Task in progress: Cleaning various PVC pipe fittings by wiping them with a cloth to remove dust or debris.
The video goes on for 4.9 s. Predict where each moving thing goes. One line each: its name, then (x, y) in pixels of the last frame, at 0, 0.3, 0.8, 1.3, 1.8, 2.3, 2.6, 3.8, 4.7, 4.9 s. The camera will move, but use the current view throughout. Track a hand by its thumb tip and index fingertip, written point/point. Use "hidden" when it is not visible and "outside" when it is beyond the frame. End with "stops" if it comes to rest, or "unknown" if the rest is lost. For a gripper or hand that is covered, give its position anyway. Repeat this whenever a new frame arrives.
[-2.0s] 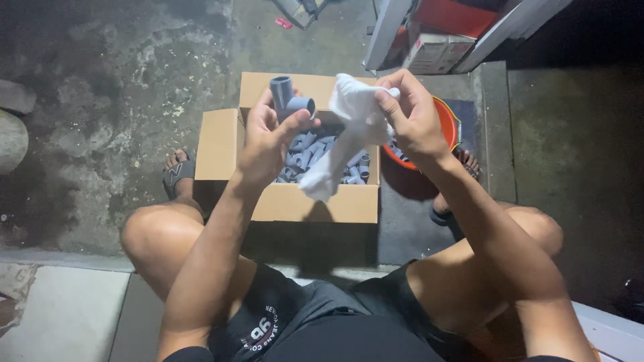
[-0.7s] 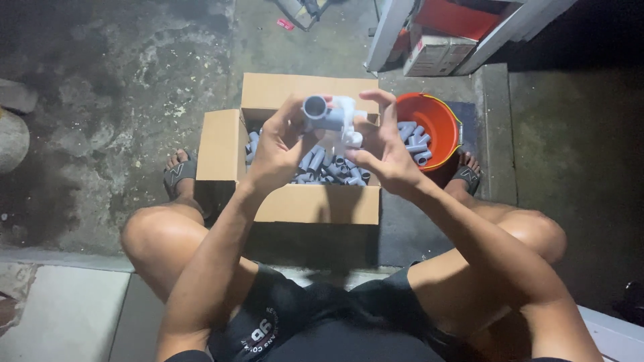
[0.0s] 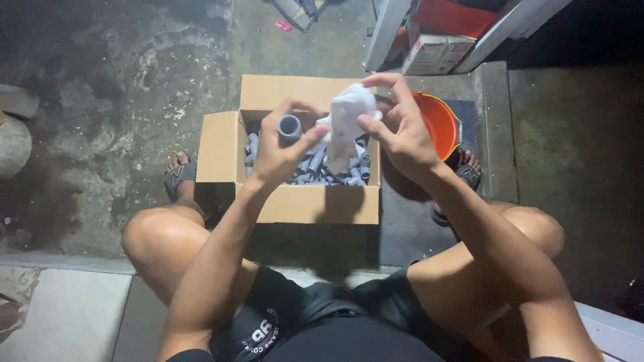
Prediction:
gray PVC tee fitting: (289, 131) (296, 135) (290, 139) (263, 122) (296, 145) (287, 134) (299, 114) (318, 111) (324, 144) (295, 125)
white cloth: (345, 123) (342, 120) (335, 135) (336, 138) (331, 138) (358, 163) (345, 139) (358, 163) (374, 124) (360, 120)
left hand: (327, 129)/(322, 114) (324, 130)/(328, 125) (322, 129)/(329, 133) (298, 112)/(295, 121) (334, 141)/(335, 133) (316, 113)/(322, 117) (312, 125)/(304, 106) (329, 129)/(319, 99) (337, 147)/(343, 140) (317, 126)/(316, 128)
right hand: (358, 117)/(364, 79) (358, 116)/(358, 81) (367, 103)/(365, 113) (360, 110)/(364, 76) (324, 146)/(317, 118) (335, 130)/(330, 111) (340, 134)/(333, 115) (346, 117)/(342, 108) (401, 83)/(399, 90) (408, 67)/(428, 63)

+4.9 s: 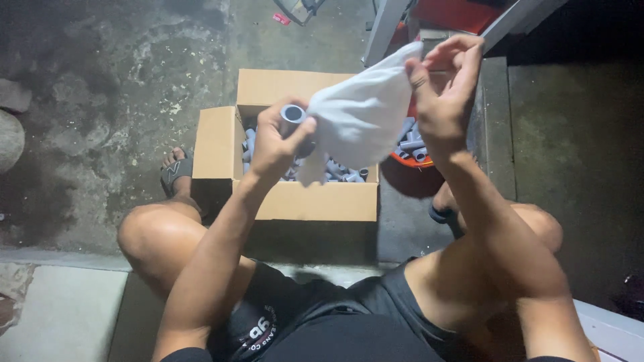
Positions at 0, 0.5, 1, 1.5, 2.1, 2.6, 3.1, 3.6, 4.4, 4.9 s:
gray PVC tee fitting: (292, 121) (279, 113) (260, 107) (297, 128) (284, 123) (292, 114) (305, 110) (307, 142) (290, 132) (258, 108)
white cloth: (358, 116) (333, 131) (327, 111) (347, 118) (325, 133) (341, 147) (337, 136) (352, 131) (327, 135) (333, 135)
left hand: (315, 122)/(313, 124) (310, 111)/(306, 112) (278, 98)/(277, 95) (331, 128)/(328, 99) (314, 117)/(315, 114) (294, 109)/(303, 94) (314, 123)/(312, 98) (326, 149)/(323, 135) (316, 137)/(315, 128) (290, 98)/(289, 92)
right hand: (407, 62)/(428, 58) (353, 106)/(346, 115) (368, 91)/(365, 89) (359, 105)/(357, 105) (330, 133)/(339, 119) (344, 108)/(347, 101) (335, 122)/(341, 90) (378, 89)/(383, 75) (345, 133)/(330, 99) (342, 137)/(340, 133)

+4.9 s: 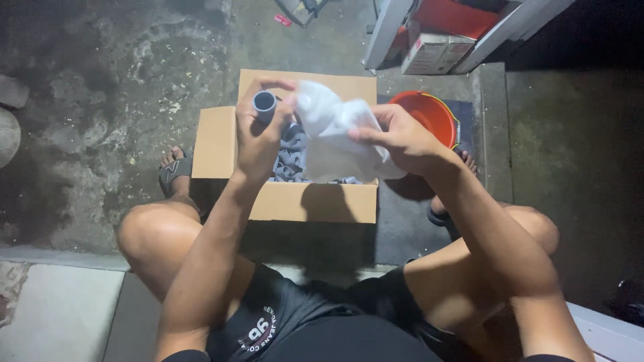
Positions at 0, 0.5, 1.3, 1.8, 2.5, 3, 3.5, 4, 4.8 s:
gray PVC tee fitting: (265, 108) (321, 141) (274, 110) (306, 111) (321, 113) (311, 112) (314, 113) (317, 117) (309, 114)
white cloth: (338, 136) (353, 108) (341, 112) (351, 148) (357, 140) (341, 148) (345, 145) (346, 146) (337, 149)
left hand: (297, 99)/(296, 92) (342, 148)/(335, 135) (295, 100)/(298, 98) (313, 116)/(315, 102) (333, 121)/(332, 104) (320, 118)/(322, 99) (324, 119)/(325, 95) (333, 130)/(328, 101) (327, 124)/(321, 96)
right hand: (346, 138)/(344, 134) (364, 104)/(349, 96) (370, 96)/(367, 106) (344, 124)/(337, 116) (347, 118)/(351, 110) (340, 129)/(331, 113) (343, 121)/(340, 116) (347, 120)/(345, 110) (339, 130)/(336, 115)

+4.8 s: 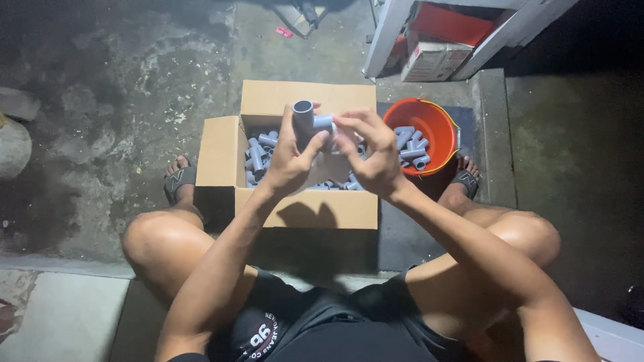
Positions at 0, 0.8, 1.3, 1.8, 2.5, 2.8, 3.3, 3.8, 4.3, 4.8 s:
gray PVC tee fitting: (307, 122) (314, 126) (318, 136) (317, 133) (322, 114) (325, 121) (328, 120) (331, 132) (331, 104) (327, 117)
white cloth: (335, 156) (352, 149) (342, 157) (348, 142) (340, 152) (349, 140) (345, 154) (353, 145) (353, 140) (338, 155)
left hand: (325, 132)/(319, 105) (326, 138)/(326, 120) (330, 146)/(333, 125) (342, 159)/(318, 86) (331, 134)/(311, 93) (329, 128)/(326, 110) (325, 136)/(319, 107) (323, 130)/(342, 125) (322, 133)/(331, 118) (318, 124)/(329, 109)
right hand: (336, 137)/(333, 122) (348, 132)/(340, 136) (347, 143)/(341, 127) (349, 125)/(338, 125) (346, 125)/(346, 110) (355, 125)/(347, 105) (348, 129)/(352, 117) (355, 133)/(349, 119) (357, 120)/(352, 121) (353, 121)/(353, 117)

